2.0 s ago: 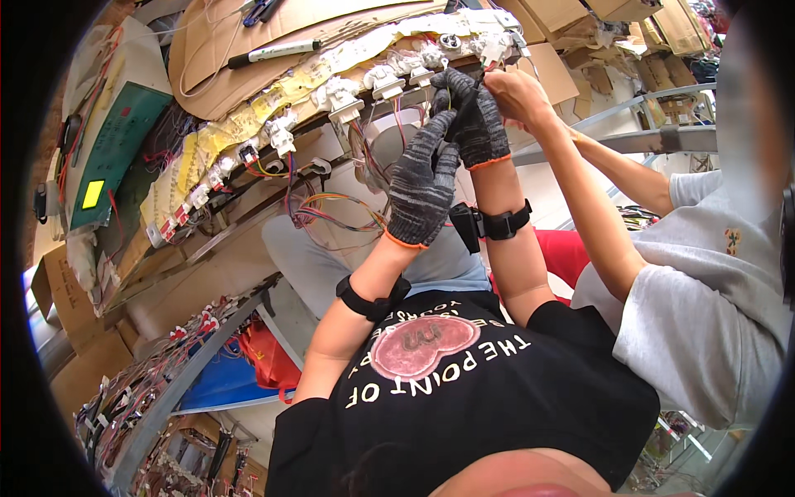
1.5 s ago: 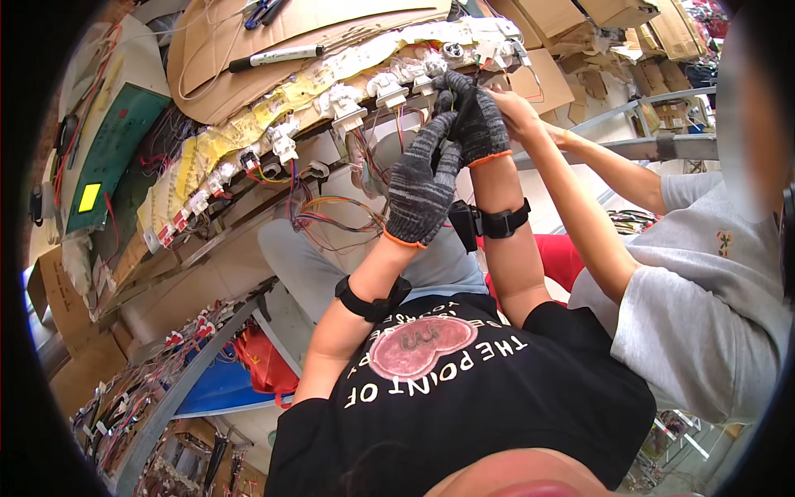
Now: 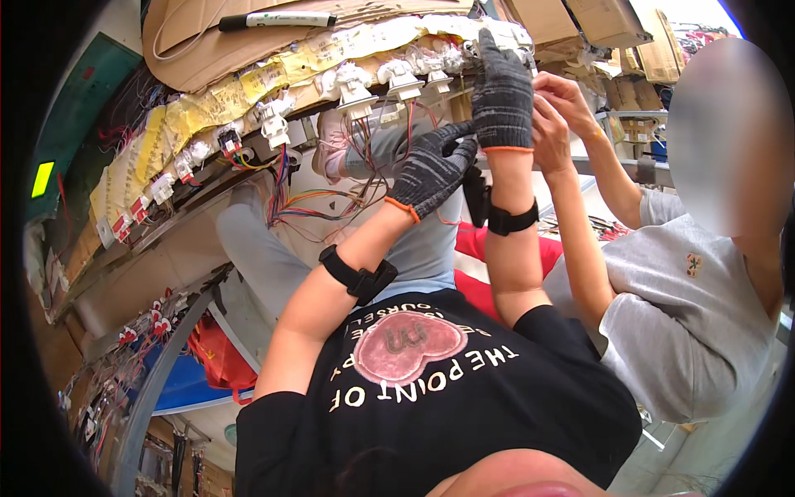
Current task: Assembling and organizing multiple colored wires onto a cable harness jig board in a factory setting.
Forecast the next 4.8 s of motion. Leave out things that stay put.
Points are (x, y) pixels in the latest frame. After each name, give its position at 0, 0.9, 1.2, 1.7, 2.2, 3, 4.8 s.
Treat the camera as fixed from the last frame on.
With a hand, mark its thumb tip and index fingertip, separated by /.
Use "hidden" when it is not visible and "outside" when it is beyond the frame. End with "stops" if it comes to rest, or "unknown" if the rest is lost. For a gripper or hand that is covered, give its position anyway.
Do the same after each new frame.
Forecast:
multicolored wire harness: (335, 196) (328, 191) (321, 189) (329, 215) (325, 209) (324, 181) (304, 216)
left hand: (469, 142)/(473, 132) (207, 176)/(209, 166) (189, 169)/(192, 164) (238, 175)/(233, 172) (221, 162)/(219, 161) (233, 226)/(229, 220) (174, 184)/(183, 186)
right hand: (480, 62)/(479, 42) (488, 38)/(486, 22) (498, 45)/(495, 29) (492, 45)/(488, 30) (486, 41)/(483, 24) (490, 46)/(487, 23) (325, 200)/(313, 183)

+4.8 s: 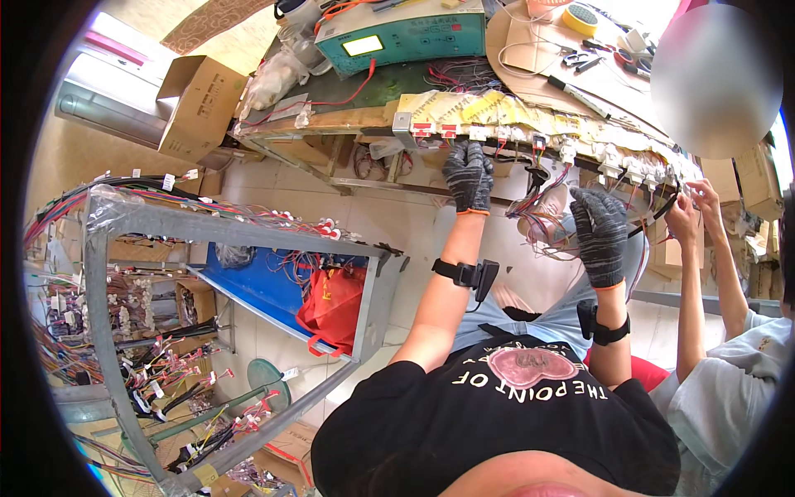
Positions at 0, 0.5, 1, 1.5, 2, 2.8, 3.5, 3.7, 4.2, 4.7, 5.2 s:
right hand: (578, 208)/(578, 193) (567, 209)/(572, 193) (655, 195)/(662, 191) (660, 185)/(663, 185) (660, 189)/(665, 181) (666, 187)/(673, 178) (661, 184)/(670, 168) (670, 195)/(677, 178) (665, 198)/(669, 177) stops

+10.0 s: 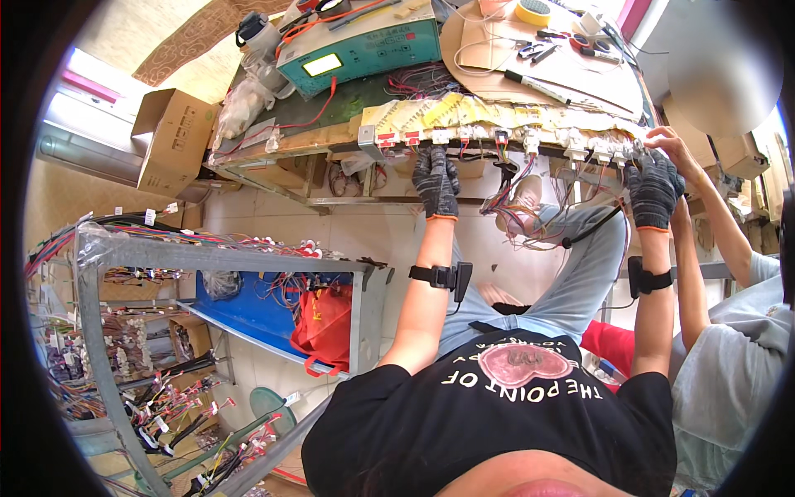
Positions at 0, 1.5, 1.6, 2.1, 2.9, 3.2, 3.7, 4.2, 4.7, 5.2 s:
multicolored wire harness: (518, 217) (522, 218) (518, 217) (517, 218) (535, 228) (544, 226) (539, 238) (528, 221) stops
left hand: (436, 148)/(441, 150) (436, 151)/(440, 156) (442, 151)/(445, 152) (437, 158)/(438, 153) (518, 186)/(514, 184) (533, 183)/(529, 184) (550, 187)/(539, 180) (434, 167)/(433, 157) (440, 151)/(441, 153) (444, 149)/(448, 152)
right hand: (635, 167)/(643, 153) (638, 176)/(637, 181) (639, 182)/(641, 184) (637, 181)/(637, 180) (630, 173)/(630, 178) (605, 187)/(605, 184) (541, 160)/(547, 162) stops

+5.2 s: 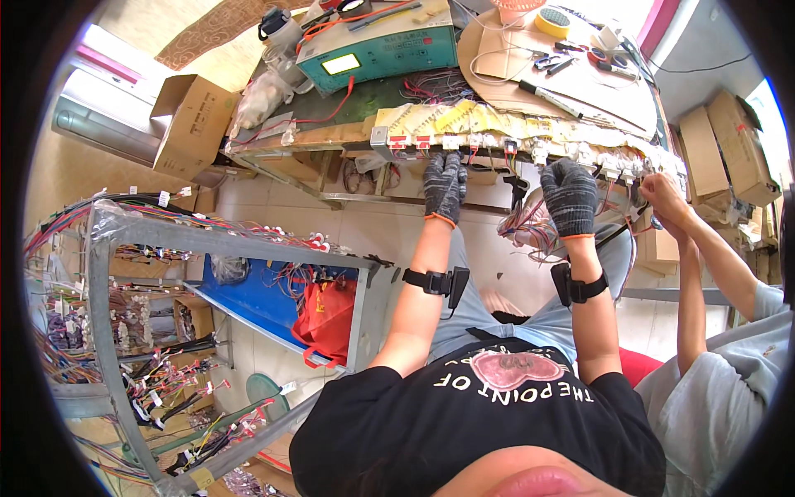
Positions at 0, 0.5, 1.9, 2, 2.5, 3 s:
white marker pen with black cap: (551, 99) (551, 99) (551, 99) (545, 99) (551, 125) (557, 134)
left hand: (455, 153)/(459, 156) (454, 152)/(463, 154) (524, 97)/(525, 76) (530, 99)/(525, 86) (488, 227)/(489, 221) (504, 186)/(501, 174)
right hand: (549, 171)/(553, 173) (548, 170)/(553, 173) (538, 212)/(543, 204) (549, 221)/(544, 224) (519, 125)/(530, 133) (522, 137)/(534, 144)

